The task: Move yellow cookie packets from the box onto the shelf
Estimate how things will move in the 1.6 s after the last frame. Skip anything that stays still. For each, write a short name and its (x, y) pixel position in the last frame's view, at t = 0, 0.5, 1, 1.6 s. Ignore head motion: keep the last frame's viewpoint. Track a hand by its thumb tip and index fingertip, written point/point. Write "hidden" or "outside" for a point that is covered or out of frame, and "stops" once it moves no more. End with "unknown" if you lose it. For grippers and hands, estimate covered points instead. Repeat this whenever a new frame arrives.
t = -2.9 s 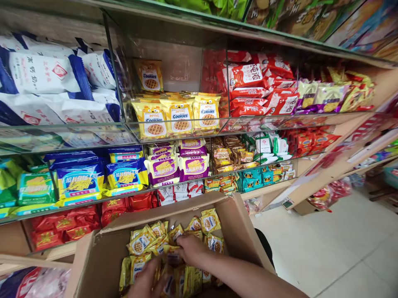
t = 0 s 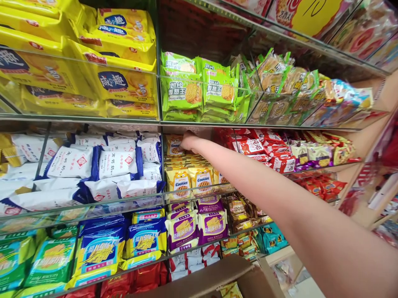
right hand: (178, 153)/(183, 140) (180, 160)/(180, 153) outside outside

